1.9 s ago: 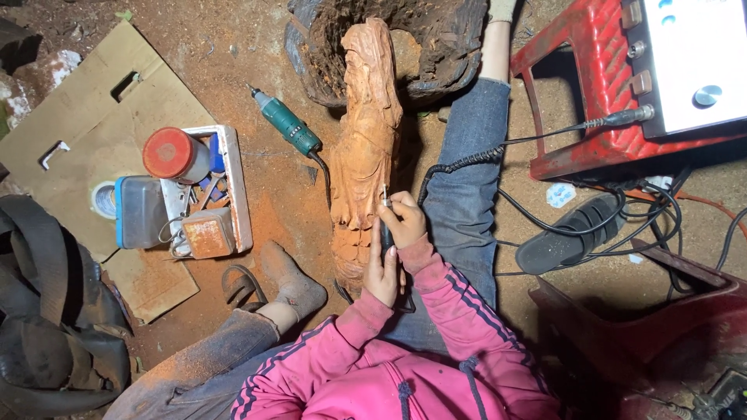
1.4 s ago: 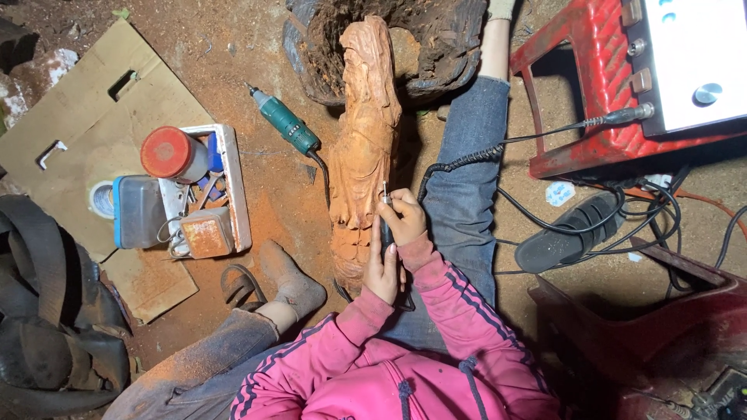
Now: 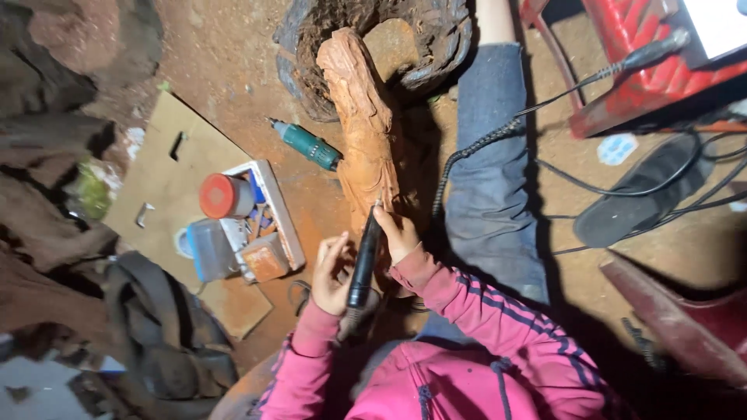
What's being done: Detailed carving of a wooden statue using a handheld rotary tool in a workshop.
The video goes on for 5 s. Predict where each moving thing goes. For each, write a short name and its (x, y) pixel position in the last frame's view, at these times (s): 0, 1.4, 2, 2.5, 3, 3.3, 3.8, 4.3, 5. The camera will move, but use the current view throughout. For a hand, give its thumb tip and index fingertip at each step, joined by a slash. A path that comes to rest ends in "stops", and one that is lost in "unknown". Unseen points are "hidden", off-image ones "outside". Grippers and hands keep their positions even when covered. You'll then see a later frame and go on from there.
black handheld rotary carving tool: (365, 259) (342, 240) (338, 242) (337, 244) (341, 241) (343, 236) stops
left hand: (365, 267)/(349, 233) (361, 241)/(365, 234) (350, 243)/(355, 237) (351, 246)/(355, 237) (356, 243)/(359, 234) (357, 239)/(359, 230) (364, 237)/(367, 230) stops
right hand: (374, 206)/(375, 226) (374, 205)/(367, 229) (367, 210)/(368, 231) (363, 216)/(359, 230) (364, 215)/(359, 228) (364, 208)/(360, 226) (373, 202)/(368, 223) (373, 207)/(369, 225) (372, 202)/(364, 218)

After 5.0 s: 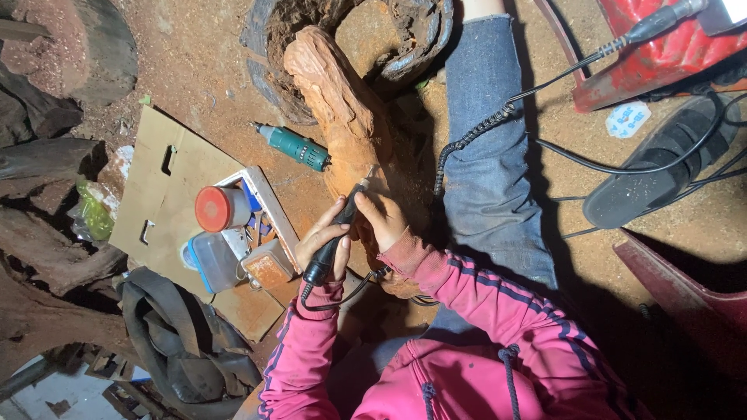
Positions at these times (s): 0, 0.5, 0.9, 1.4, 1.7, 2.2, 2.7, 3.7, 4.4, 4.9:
black handheld rotary carving tool: (334, 236) (360, 239) (363, 245) (363, 244) (364, 243) (364, 246) (359, 251) (420, 227) (414, 188) (410, 193)
left hand: (349, 235)/(351, 228) (371, 243)/(370, 234) (372, 245)/(373, 238) (371, 245)/(373, 236) (371, 245)/(372, 235) (371, 246)/(372, 238) (368, 251)/(368, 242) (416, 245)/(418, 229) (420, 202)/(394, 172) (411, 208)/(391, 180)
right hand: (356, 199)/(351, 216) (384, 195)/(371, 194) (375, 194)/(372, 208) (376, 195)/(368, 202) (379, 194)/(372, 199) (376, 198)/(374, 213) (369, 204)/(371, 218) (399, 178)/(410, 196) (398, 160)/(423, 168) (397, 167)/(420, 175)

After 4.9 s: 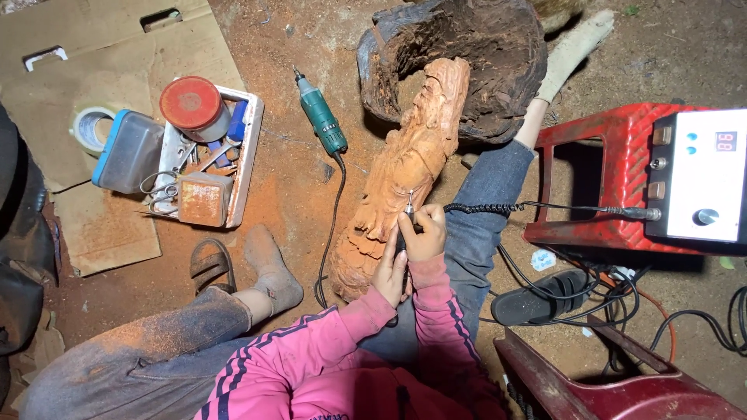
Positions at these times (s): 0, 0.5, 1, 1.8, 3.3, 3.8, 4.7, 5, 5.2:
left hand: (401, 252)/(398, 221) (405, 254)/(401, 222) (401, 257)/(393, 230) (403, 255)/(401, 224) (412, 250)/(411, 220) (408, 255)/(405, 225) (387, 252)/(394, 223) stops

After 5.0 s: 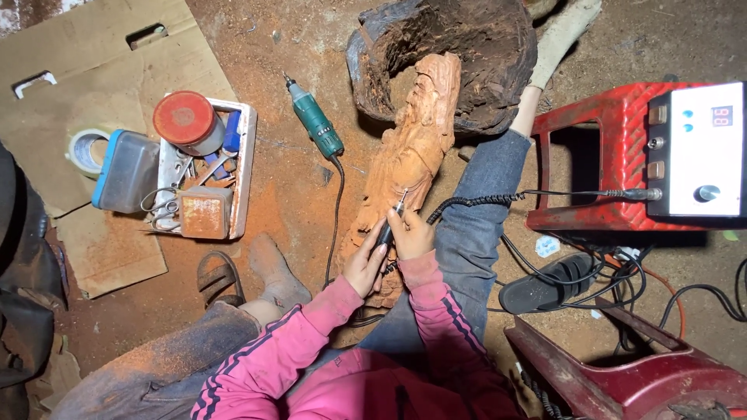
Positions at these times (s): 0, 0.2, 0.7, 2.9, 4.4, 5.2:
black handheld rotary carving tool: (385, 234) (382, 234) (375, 235) (343, 271) (373, 236) (370, 237)
left hand: (380, 247)/(383, 218) (378, 248)/(380, 218) (372, 247)/(371, 219) (266, 362)/(265, 365) (366, 248)/(380, 220) (360, 251)/(373, 222)
right hand: (390, 213)/(398, 234) (386, 212)/(396, 235) (376, 215)/(391, 238) (367, 241)/(361, 254) (392, 224)/(382, 233) (386, 225)/(375, 237)

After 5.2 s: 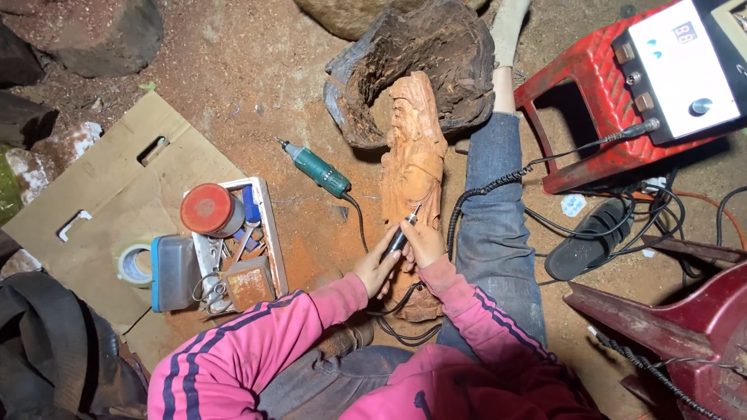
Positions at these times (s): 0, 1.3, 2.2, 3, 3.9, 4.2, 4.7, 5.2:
black handheld rotary carving tool: (398, 239) (383, 233) (385, 231) (387, 243) (403, 251) (405, 247) stops
left hand: (394, 254)/(395, 225) (382, 245)/(384, 217) (386, 243)/(390, 213) (388, 258)/(390, 227) (406, 263)/(395, 238) (409, 262)/(399, 236) (409, 259)/(400, 232) (410, 256)/(401, 228)
right hand: (408, 223)/(403, 238) (391, 218)/(393, 235) (395, 215)/(395, 236) (394, 229)/(395, 245) (399, 230)/(412, 251) (403, 228)/(416, 249) (405, 227)/(414, 245) (406, 224)/(413, 241)

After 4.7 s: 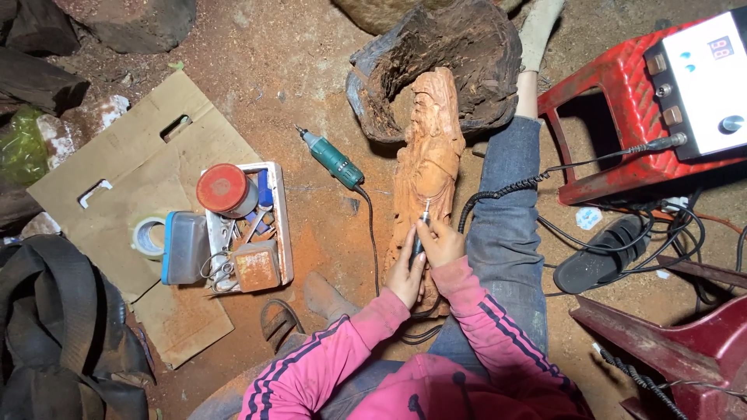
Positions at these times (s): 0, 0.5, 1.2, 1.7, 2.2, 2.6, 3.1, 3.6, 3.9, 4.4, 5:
black handheld rotary carving tool: (418, 243) (420, 239) (412, 236) (406, 230) (406, 237) (405, 234) (402, 235) (410, 238) (412, 237) (412, 238) (422, 235)
left hand: (421, 255)/(413, 228) (422, 251)/(415, 224) (414, 249)/(406, 222) (407, 241)/(400, 212) (406, 248)/(404, 220) (403, 245)/(401, 219) (403, 244)/(402, 217) (409, 248)/(407, 221) (414, 247)/(414, 217) (412, 248)/(410, 221) (426, 247)/(422, 219)
right hand: (420, 223)/(427, 242) (420, 220)/(426, 237) (408, 219)/(422, 240) (405, 211)/(415, 231) (406, 220)/(415, 240) (407, 215)/(419, 235) (406, 215)/(415, 237) (413, 220)/(420, 239) (419, 217)/(422, 238) (415, 220)/(419, 240) (428, 215)/(429, 238)

